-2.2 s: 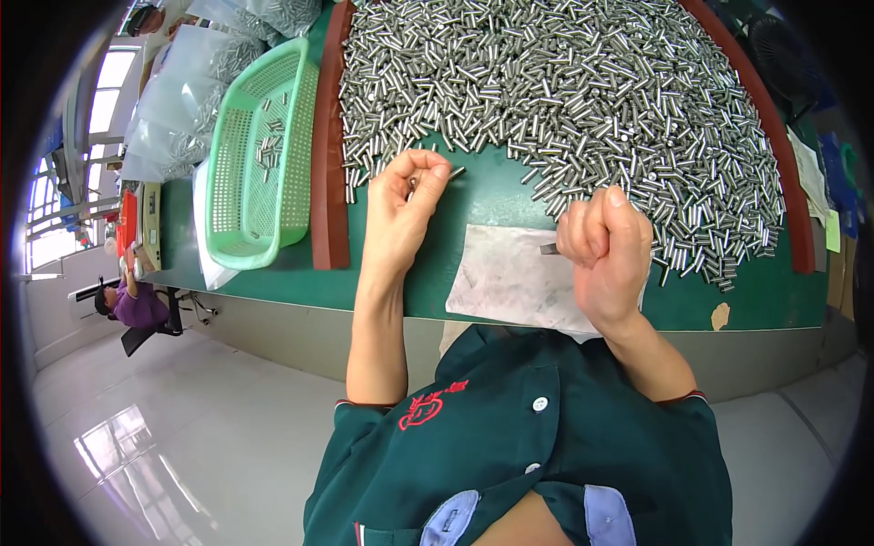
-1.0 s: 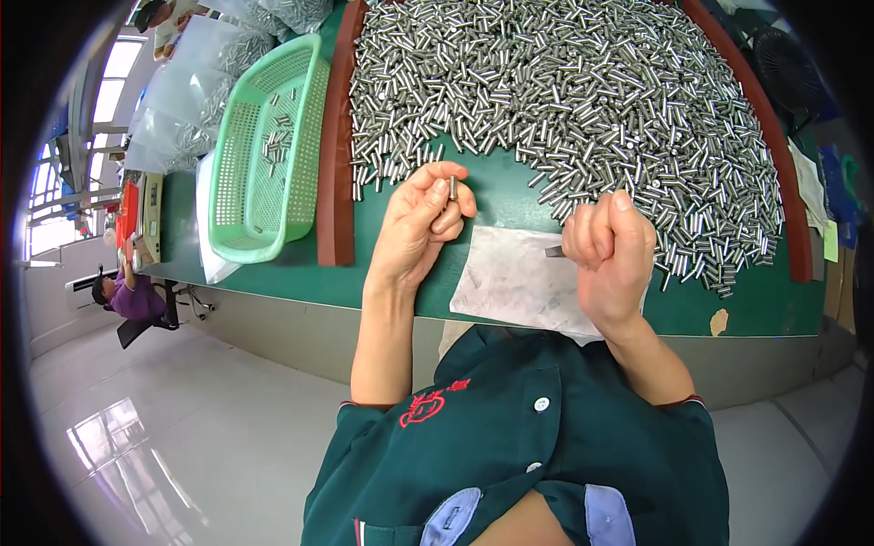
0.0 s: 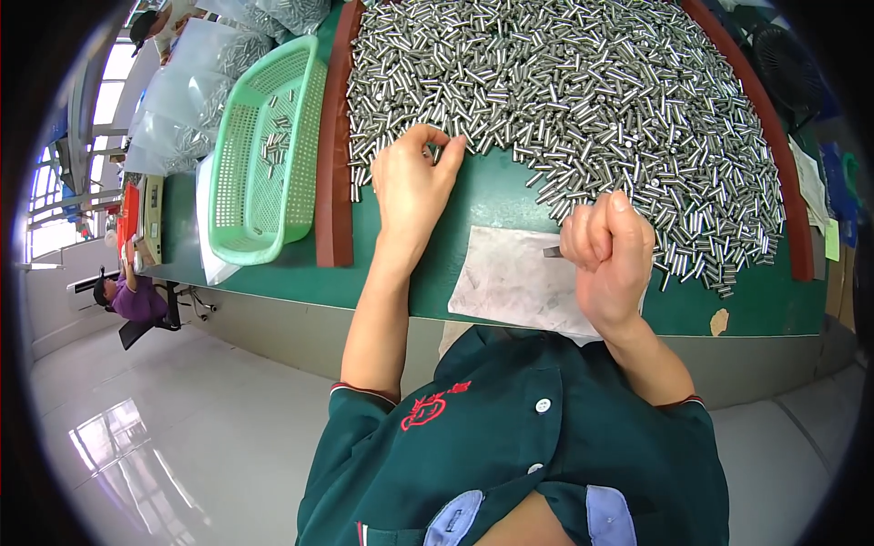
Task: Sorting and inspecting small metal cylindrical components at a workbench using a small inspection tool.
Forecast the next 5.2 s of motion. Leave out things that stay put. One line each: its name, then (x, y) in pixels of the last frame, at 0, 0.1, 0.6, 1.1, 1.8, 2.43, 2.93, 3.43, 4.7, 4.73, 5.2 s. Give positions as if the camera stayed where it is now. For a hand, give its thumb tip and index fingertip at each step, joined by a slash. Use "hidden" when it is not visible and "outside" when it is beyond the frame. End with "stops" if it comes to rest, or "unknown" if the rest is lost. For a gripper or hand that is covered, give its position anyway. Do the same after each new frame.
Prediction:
small steel pin: hidden hidden (451, 174) (464, 181) (407, 155) hidden hidden hidden hidden hidden hidden
small steel pin: hidden hidden hidden hidden hidden (471, 162) (460, 167) (446, 171) hidden hidden hidden
left hand: (453, 145)/(436, 149) (451, 151)/(434, 153) (445, 175)/(450, 174) (456, 187)/(463, 177) (402, 162)/(424, 183) (459, 167)/(458, 162) (454, 174)/(457, 173) (434, 168)/(449, 157) (451, 181)/(458, 163) (453, 181)/(459, 165) (457, 180)/(466, 168)

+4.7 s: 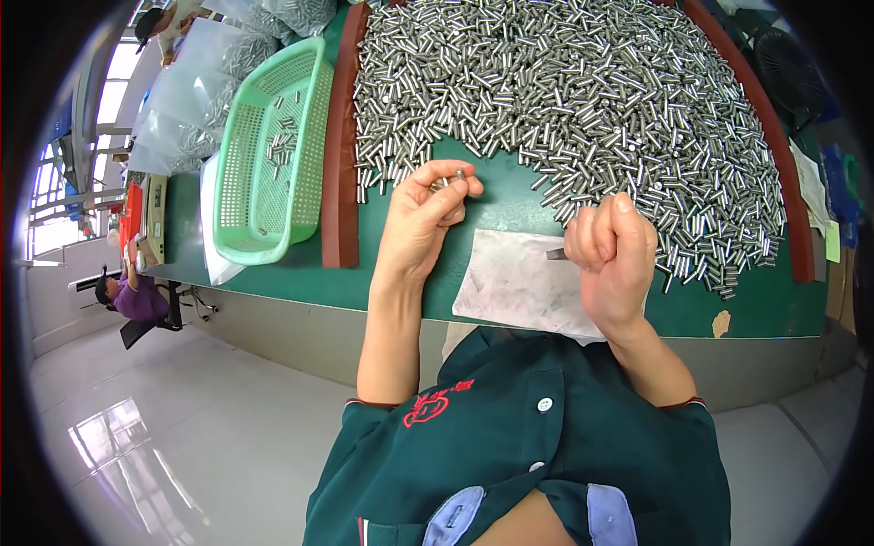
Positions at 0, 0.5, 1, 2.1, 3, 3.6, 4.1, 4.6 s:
left hand: (459, 183)/(465, 167) (462, 183)/(472, 170) (435, 169)/(460, 174) (467, 180)/(476, 171) (412, 156)/(414, 169) (465, 165)/(471, 166) (471, 178)/(474, 169) (457, 166)/(482, 156)

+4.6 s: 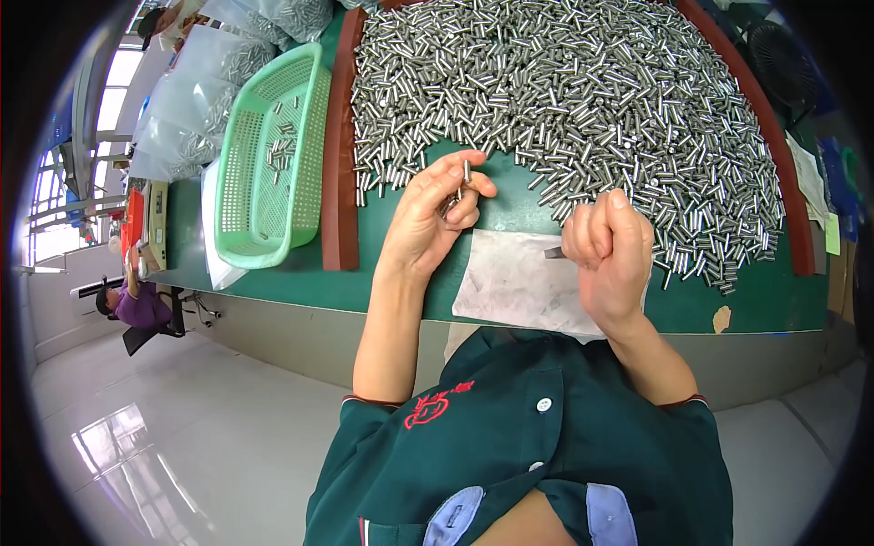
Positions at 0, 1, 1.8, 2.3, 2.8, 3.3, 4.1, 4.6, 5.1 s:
left hand: (455, 168)/(479, 157) (502, 79)/(490, 51) (583, 85)/(588, 72) (487, 135)/(494, 117) (475, 196)/(463, 142) (481, 151)/(475, 140) (513, 138)/(509, 126) (508, 134)/(506, 121) (489, 108)/(496, 101)

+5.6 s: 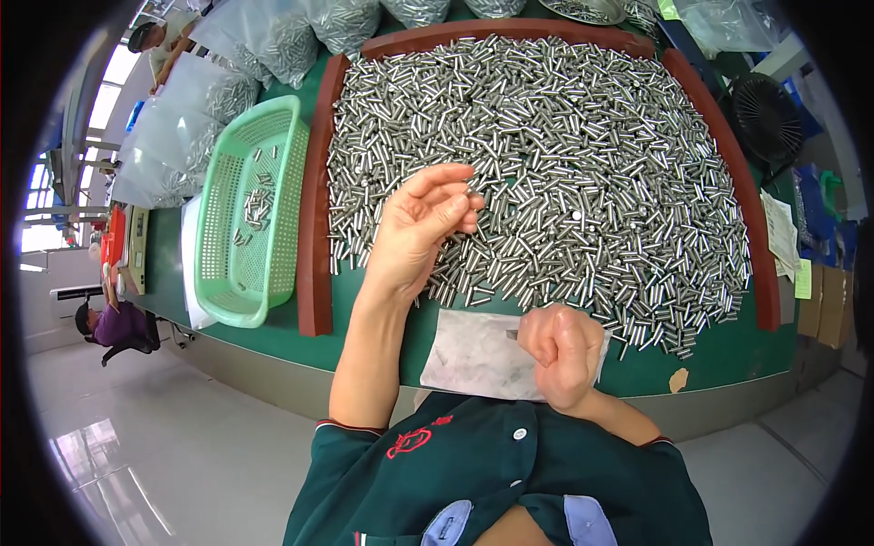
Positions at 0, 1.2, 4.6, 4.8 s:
left hand: (456, 197)/(464, 177) (471, 220)/(458, 214) (462, 182)/(472, 199) (495, 200)/(490, 191)

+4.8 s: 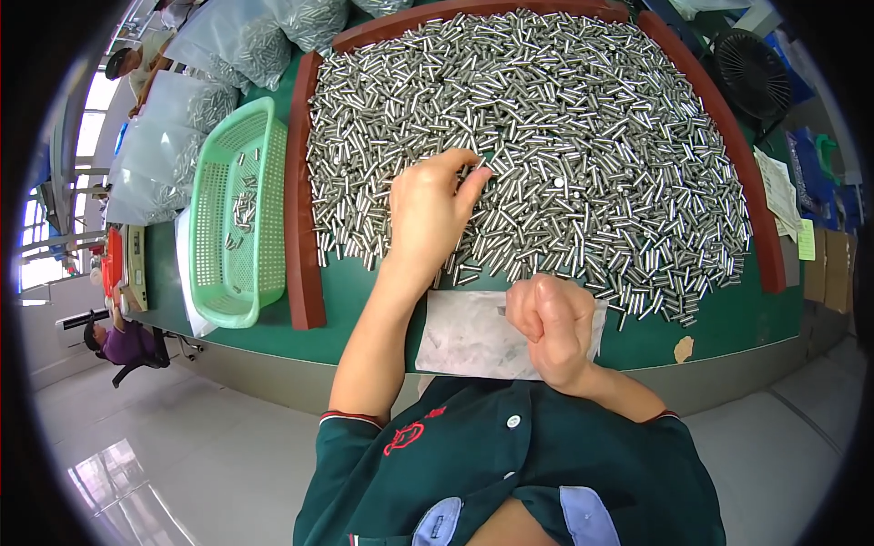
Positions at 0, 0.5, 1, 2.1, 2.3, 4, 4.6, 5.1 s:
small steel pin: hidden hidden hidden hidden hidden (482, 221) (494, 314) (491, 312)
left hand: (476, 175)/(469, 167) (460, 174)/(458, 168) (460, 177)/(474, 166) (472, 182)/(469, 171) (469, 179)/(470, 168) (471, 233)/(472, 225) (484, 321)/(476, 323) (480, 318)/(476, 318)

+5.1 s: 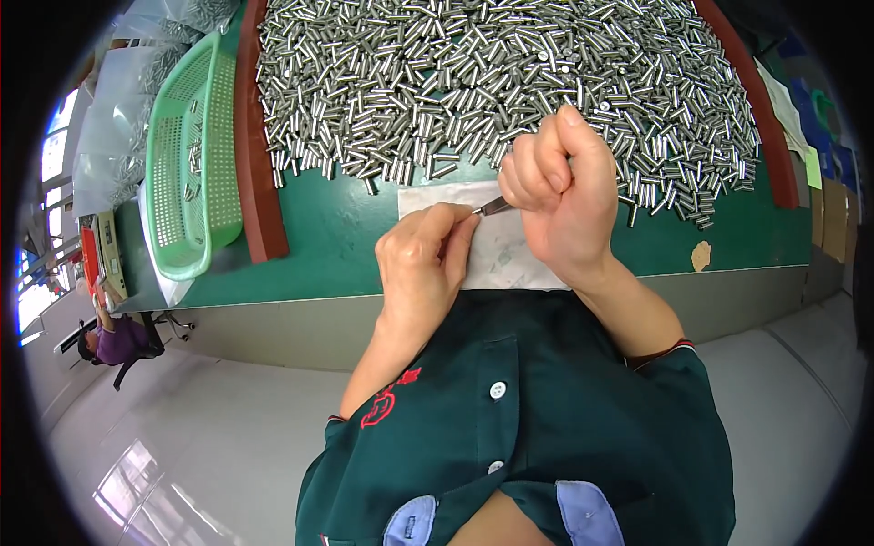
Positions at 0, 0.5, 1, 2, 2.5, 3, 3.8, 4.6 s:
small steel pin: (477, 210) (478, 211) (477, 211) (418, 173) hidden hidden hidden hidden
left hand: (464, 219)/(459, 218) (465, 221)/(460, 219) (465, 221)/(456, 227) (405, 177)/(420, 169) (436, 93)/(429, 108) (442, 74)/(433, 83) (402, 64)/(438, 68) (458, 89)/(457, 93)
right hand: (567, 110)/(561, 182) (566, 110)/(562, 180) (534, 134)/(532, 204) unknown

